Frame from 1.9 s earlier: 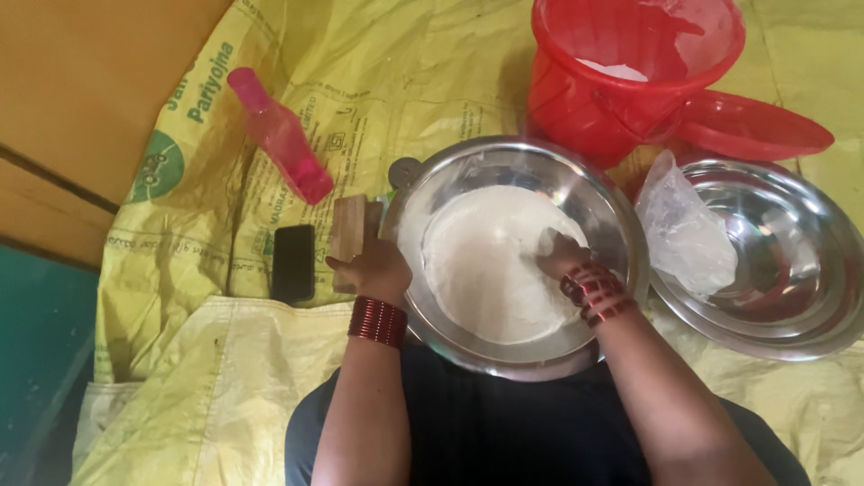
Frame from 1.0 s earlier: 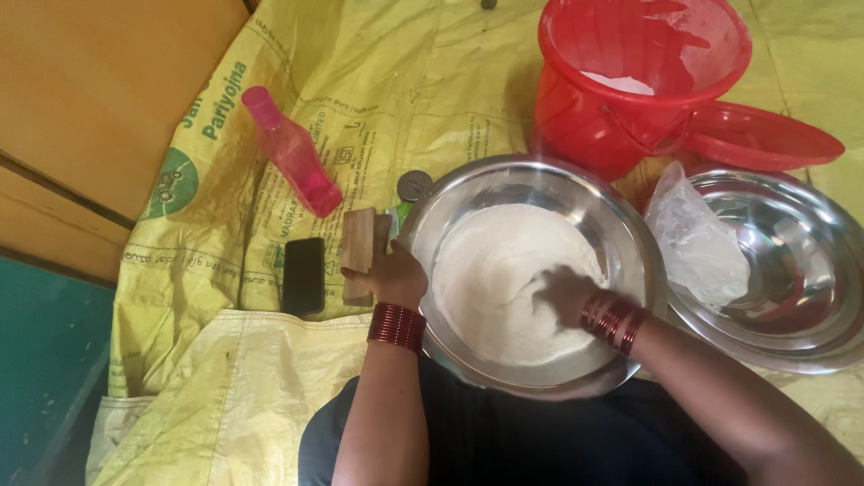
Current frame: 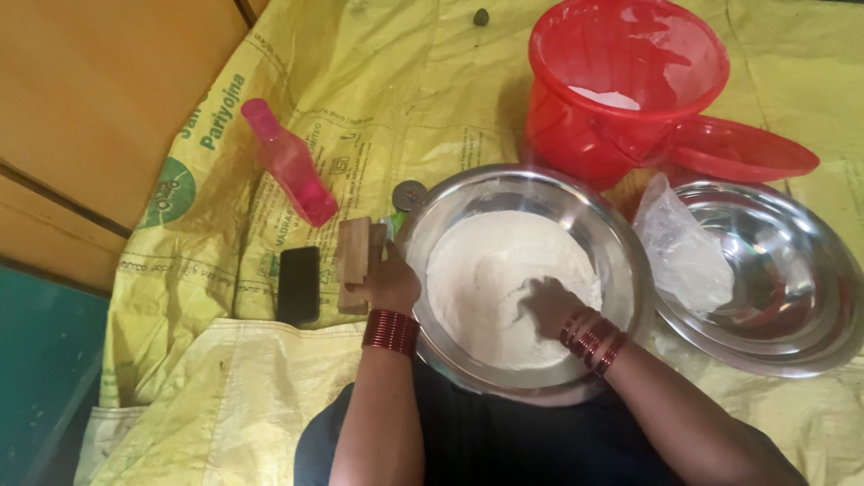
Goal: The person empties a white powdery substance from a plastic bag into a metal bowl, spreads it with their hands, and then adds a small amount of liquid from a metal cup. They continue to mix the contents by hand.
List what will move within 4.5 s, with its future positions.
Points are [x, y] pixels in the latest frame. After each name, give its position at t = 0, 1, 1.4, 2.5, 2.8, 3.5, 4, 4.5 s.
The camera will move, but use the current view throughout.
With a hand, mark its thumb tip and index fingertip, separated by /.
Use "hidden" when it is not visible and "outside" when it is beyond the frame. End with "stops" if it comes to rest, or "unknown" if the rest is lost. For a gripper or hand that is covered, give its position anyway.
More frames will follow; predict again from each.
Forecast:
left hand: [403, 269]/[384, 237] [342, 199]/[267, 193] [396, 233]/[362, 219] [338, 211]/[415, 192] [392, 206]/[412, 197] [386, 206]/[459, 210] [370, 204]/[431, 197] [395, 206]/[437, 192]
right hand: [540, 333]/[528, 313] [526, 313]/[516, 274] [527, 325]/[512, 292] [526, 315]/[518, 295] [529, 312]/[519, 292] [523, 309]/[512, 293] [549, 307]/[540, 303] [496, 300]/[514, 256]

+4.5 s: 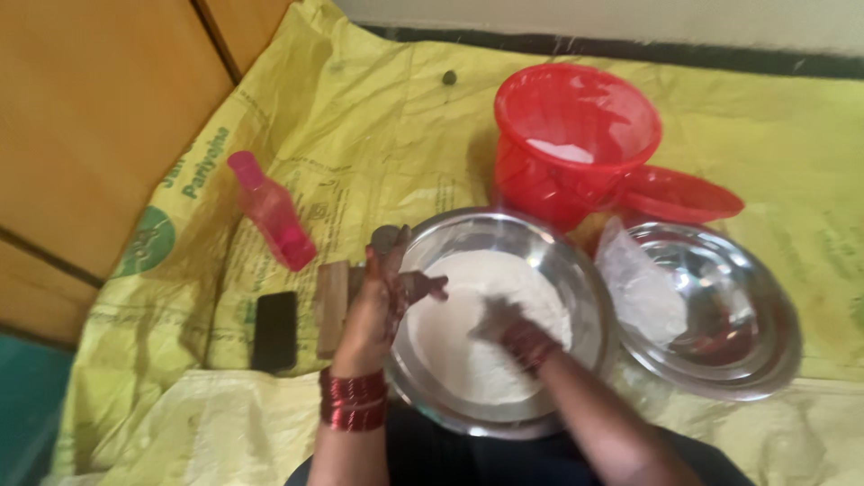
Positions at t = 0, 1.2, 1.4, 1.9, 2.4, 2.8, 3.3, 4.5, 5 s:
left hand: [367, 249]/[406, 235] [387, 255]/[413, 255] [397, 255]/[407, 256] [388, 266]/[428, 265] [396, 263]/[440, 266] [406, 250]/[418, 252] [454, 291]/[429, 262] [411, 254]/[435, 262] [405, 254]/[429, 262]
right hand: [467, 338]/[481, 293] [507, 307]/[498, 293] [500, 290]/[493, 284] [488, 306]/[482, 257] [482, 291]/[468, 249] [503, 294]/[511, 286] [495, 299]/[502, 276] [476, 359]/[462, 364] [535, 303]/[530, 295]

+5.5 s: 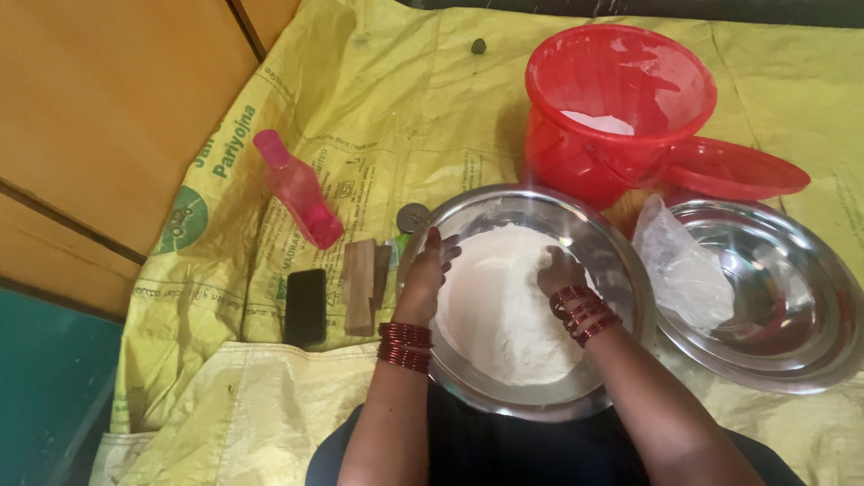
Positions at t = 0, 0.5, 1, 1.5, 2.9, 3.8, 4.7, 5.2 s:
left hand: [431, 230]/[456, 240] [430, 224]/[438, 223] [439, 229]/[461, 238] unknown
right hand: [548, 269]/[548, 249] [513, 335]/[480, 325] [546, 288]/[546, 272] [529, 319]/[532, 317] [540, 318]/[530, 302] [536, 297]/[531, 294] [539, 262]/[535, 264] [522, 260]/[524, 261]

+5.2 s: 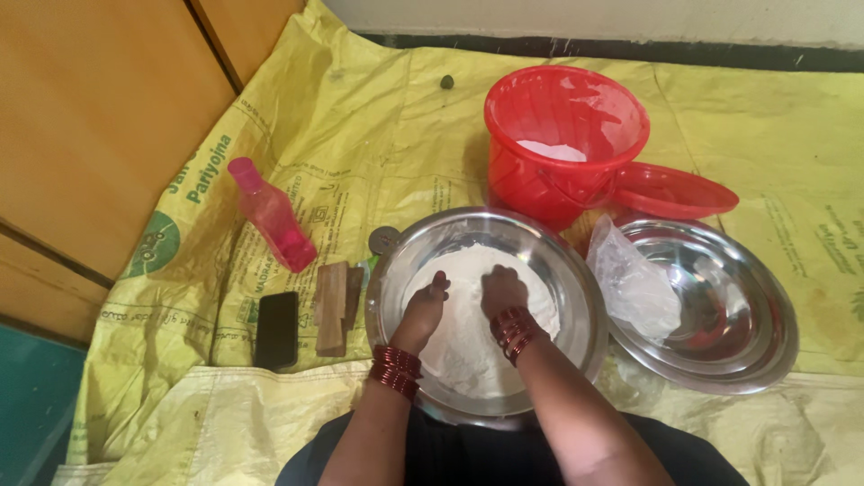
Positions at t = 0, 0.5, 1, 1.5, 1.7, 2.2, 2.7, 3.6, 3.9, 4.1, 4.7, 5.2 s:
small steel cup: [385, 247] [385, 247] [385, 247] [397, 239] [390, 230] [369, 204] [452, 269] [472, 306] [472, 308] [473, 309] [472, 302] [479, 286]
small round steel lid: [385, 240] [385, 240] [385, 240] [397, 232] [390, 223] [368, 197] [451, 262] [471, 294] [473, 297] [473, 297] [473, 292] [479, 276]
left hand: [441, 275]/[447, 289] [450, 265]/[447, 266] [413, 240]/[413, 238] [392, 254]/[397, 238] [399, 261]/[412, 240] [370, 234]/[361, 203] [453, 306]/[451, 260] [478, 328]/[481, 275] [473, 327]/[487, 280] [470, 327]/[486, 282] [469, 321]/[483, 279] [452, 311]/[492, 264]
right hand: [491, 286]/[493, 287] [490, 254]/[491, 267] [486, 283]/[484, 294] [531, 264]/[522, 286] [532, 262]/[528, 278] [506, 263]/[511, 286] [498, 287]/[503, 287] [477, 277]/[454, 282] [478, 276]/[456, 282] [480, 276]/[456, 284] [479, 273]/[458, 278] [475, 258]/[453, 258]

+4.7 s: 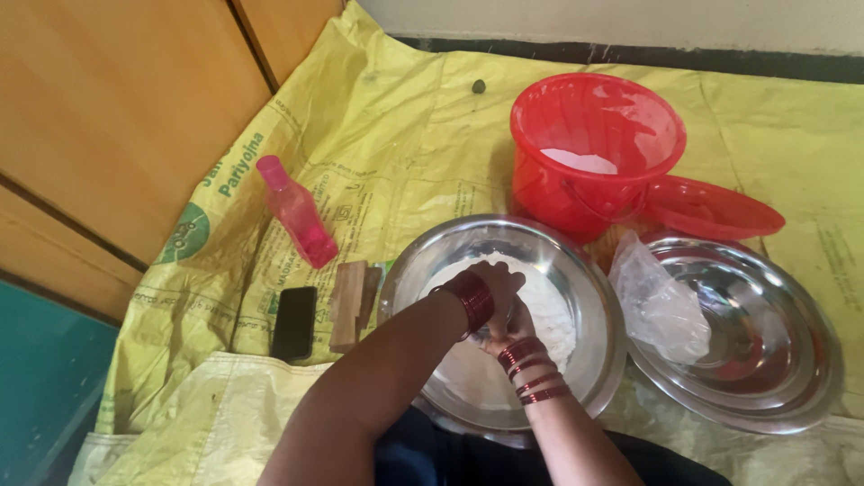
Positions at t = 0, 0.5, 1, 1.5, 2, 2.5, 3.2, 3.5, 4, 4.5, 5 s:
small steel cup: [494, 321] [501, 308] [508, 314] [505, 328] [506, 326] [505, 331] [505, 331] [511, 328] [505, 310] [502, 297] [486, 286]
small round steel lid: [495, 311] [501, 299] [508, 306] [505, 320] [506, 319] [505, 324] [504, 324] [511, 321] [506, 300] [506, 288] [487, 278]
left hand: [493, 336]/[511, 292] [474, 325]/[522, 278] [489, 332]/[532, 288] [481, 354]/[529, 307] [464, 340]/[535, 303] [463, 337]/[539, 319] [467, 340]/[537, 316] [474, 335]/[541, 310] [509, 341]/[532, 267] [517, 324]/[495, 265] [466, 282]/[485, 262]
right hand: [508, 284]/[486, 288] [505, 269]/[480, 267] [515, 276]/[496, 276] [521, 286]/[485, 294] [520, 287]/[485, 300] [518, 292]/[495, 304] [517, 288]/[497, 303] [518, 286]/[498, 295] [523, 274]/[486, 274] [535, 272]/[519, 275] [476, 298]/[488, 257]

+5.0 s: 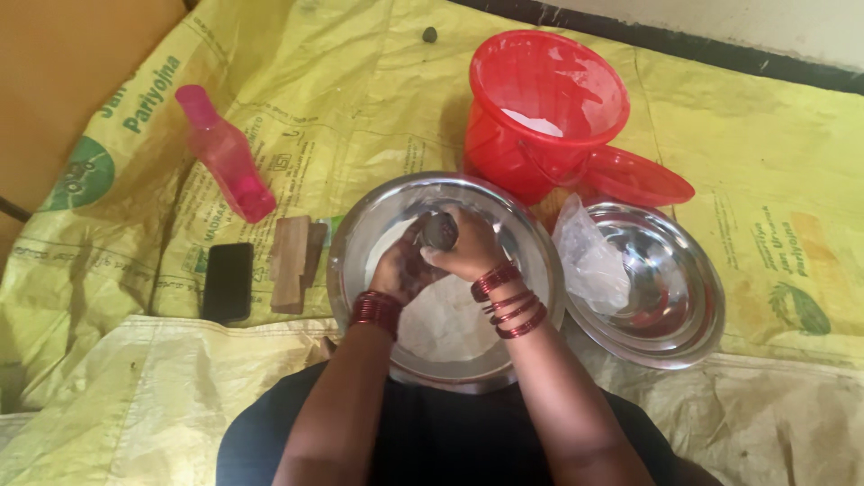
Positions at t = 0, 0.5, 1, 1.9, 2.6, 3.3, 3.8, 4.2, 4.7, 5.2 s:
small steel cup: [435, 242] [430, 261] [426, 270] [440, 286] [426, 264] [409, 254] [416, 257] [409, 245] [411, 231] [428, 224]
small round steel lid: [439, 232] [435, 253] [427, 262] [440, 276] [443, 248] [590, 258] [577, 267] [576, 270] stops
left hand: [414, 237]/[431, 217] [421, 227]/[448, 232] [416, 244]/[437, 245] [429, 247]/[445, 259] [406, 236]/[428, 241] [387, 236]/[408, 231] [388, 235]/[412, 238] [382, 222]/[404, 226] [403, 211]/[398, 208] [429, 216]/[411, 201]
right hand: [425, 253]/[438, 212] [431, 285]/[433, 234] [425, 296]/[418, 239] [464, 295]/[415, 264] [449, 274]/[423, 233] [569, 248]/[583, 255] [567, 266]/[584, 268] [554, 231]/[562, 223] [485, 243]/[485, 235] [503, 238]/[498, 234]

